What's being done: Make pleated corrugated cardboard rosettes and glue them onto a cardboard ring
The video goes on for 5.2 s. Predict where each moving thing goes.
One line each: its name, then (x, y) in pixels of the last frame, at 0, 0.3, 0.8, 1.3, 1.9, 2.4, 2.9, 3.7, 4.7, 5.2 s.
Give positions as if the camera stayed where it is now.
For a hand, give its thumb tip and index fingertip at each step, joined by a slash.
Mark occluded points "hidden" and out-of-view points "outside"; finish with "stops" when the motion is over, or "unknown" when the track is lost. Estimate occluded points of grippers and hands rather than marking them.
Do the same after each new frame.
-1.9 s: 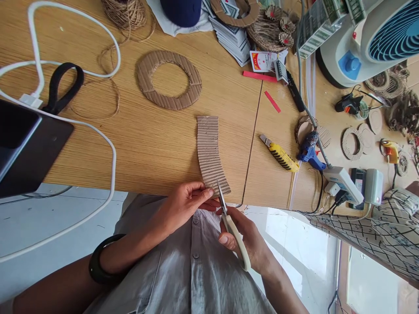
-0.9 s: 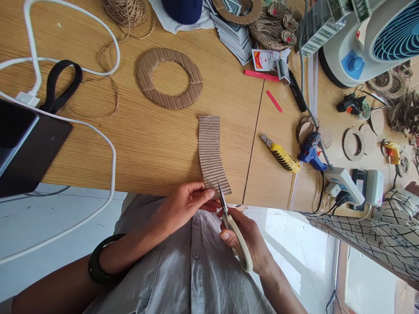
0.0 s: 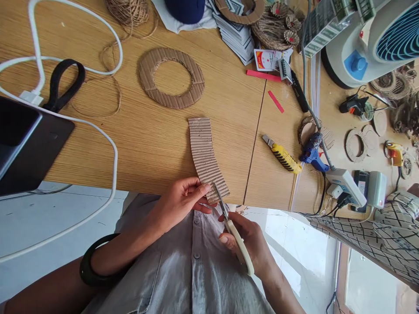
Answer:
curved corrugated cardboard strip: (205, 160) (208, 164) (207, 164) (206, 166) (207, 169) (209, 172) (208, 172) (210, 180) stops
left hand: (215, 186)/(215, 189) (219, 190)/(217, 196) (219, 191)/(216, 197) (214, 183)/(209, 192) (214, 188)/(211, 193) (218, 191)/(213, 199) (219, 191)/(214, 197) stops

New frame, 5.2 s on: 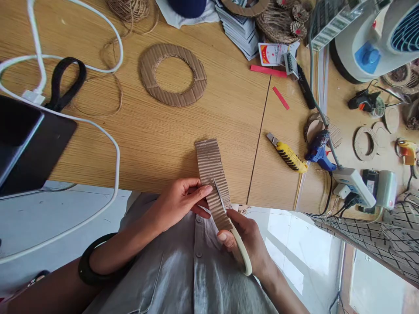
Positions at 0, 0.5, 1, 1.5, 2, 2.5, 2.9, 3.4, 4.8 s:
curved corrugated cardboard strip: (213, 182) (215, 186) (215, 186) (216, 189) (215, 189) (215, 192) (215, 192) (217, 196) (217, 202)
right hand: (215, 235)/(222, 233) (217, 234)/(217, 229) (216, 232)/(221, 232) (214, 234)/(220, 229) (214, 232)/(221, 232) (214, 234)/(220, 231) (211, 236)/(221, 232) (212, 233)/(214, 224) (211, 231)/(222, 234)

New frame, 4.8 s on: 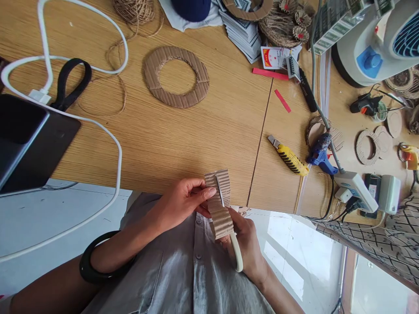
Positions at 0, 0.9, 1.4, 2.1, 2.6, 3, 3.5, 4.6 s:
white-handled scissors: (233, 238) (241, 191) (259, 146) (269, 143) stops
curved corrugated cardboard strip: (217, 203) (223, 175) (208, 143) (215, 153) (207, 153) (204, 151) (197, 153) (203, 141)
straight corrugated cardboard strip: hidden (229, 158) (222, 182) (222, 182) (236, 168) (234, 168) (231, 166) (280, 122)
left hand: (223, 190)/(218, 198) (233, 156)/(225, 166) (212, 122)/(209, 126) (210, 110)/(210, 120) (198, 101)/(199, 112) (194, 104)/(196, 106) (199, 112)/(198, 97) (176, 125)/(182, 115)
right hand: (210, 232)/(222, 235) (216, 193)/(219, 185) (260, 151)/(263, 142) (209, 156)/(213, 163) (238, 166)/(229, 166) (249, 164)/(238, 157) (245, 141)/(239, 129) (324, 111)/(319, 113)

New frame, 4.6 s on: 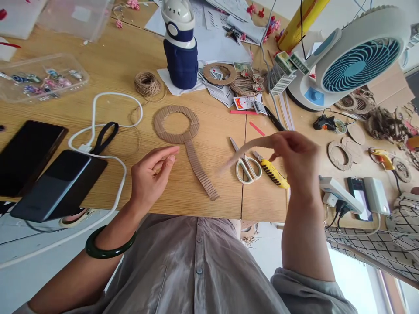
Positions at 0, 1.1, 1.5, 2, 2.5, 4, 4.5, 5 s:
white-handled scissors: (245, 164) (242, 161) (252, 176) (246, 215) (238, 206) (249, 228) (241, 247) (239, 241)
straight corrugated cardboard strip: (250, 146) (212, 178) (211, 177) (214, 177) stops
left hand: (175, 157)/(180, 149) (221, 200)/(215, 205) (221, 203)/(214, 203) (223, 205)/(218, 197) (216, 201)/(219, 199) (230, 206)/(223, 211) (230, 207)/(222, 210) (225, 206)/(223, 209)
right hand: (272, 137)/(270, 138) (246, 171)/(244, 165) (252, 181)/(246, 174) (233, 214)/(235, 208) (224, 206)/(227, 200) (237, 229)/(236, 223) (230, 250)/(230, 246) (228, 245)/(230, 246)

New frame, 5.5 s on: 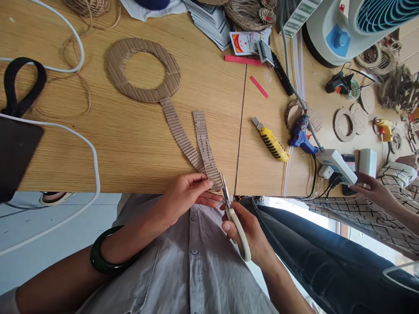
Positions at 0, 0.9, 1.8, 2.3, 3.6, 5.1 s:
white-handled scissors: (233, 217) (224, 202) (241, 203) (235, 218) stops
left hand: (221, 181)/(216, 188) (222, 189)/(211, 205) (227, 179)/(215, 189) (223, 181)/(216, 187) (220, 180)/(216, 187) (225, 185)/(219, 191)
right hand: (222, 222)/(222, 218) (221, 202)/(222, 187) (226, 199)/(229, 190) (221, 225)/(221, 212) (221, 224)/(221, 214) (215, 222)/(223, 219)

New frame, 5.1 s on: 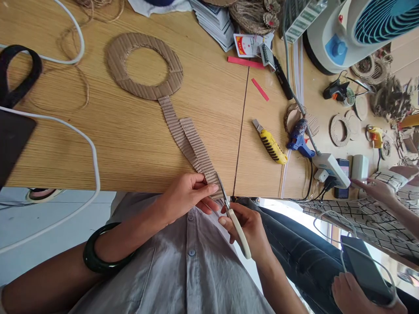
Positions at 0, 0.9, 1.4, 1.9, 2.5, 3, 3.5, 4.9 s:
white-handled scissors: (233, 217) (231, 216) (241, 213) (274, 206) (274, 187) (296, 228) (258, 124) (258, 77)
straight corrugated cardboard strip: (201, 156) (206, 161) (205, 161) (187, 148) (188, 152) (186, 150) (189, 152) (235, 124)
left hand: (225, 185)/(219, 191) (220, 183)/(210, 195) (221, 184)/(210, 194) (201, 171)/(192, 182) (207, 177)/(198, 185) (200, 174)/(195, 183) (204, 174)/(199, 182) (189, 149)/(185, 122)
right hand: (214, 222)/(221, 219) (215, 219)/(217, 215) (223, 212)/(226, 210) (263, 200)/(260, 203) (267, 188)/(270, 182) (288, 230)/(288, 224) (256, 138)/(260, 121) (222, 111)/(229, 123)

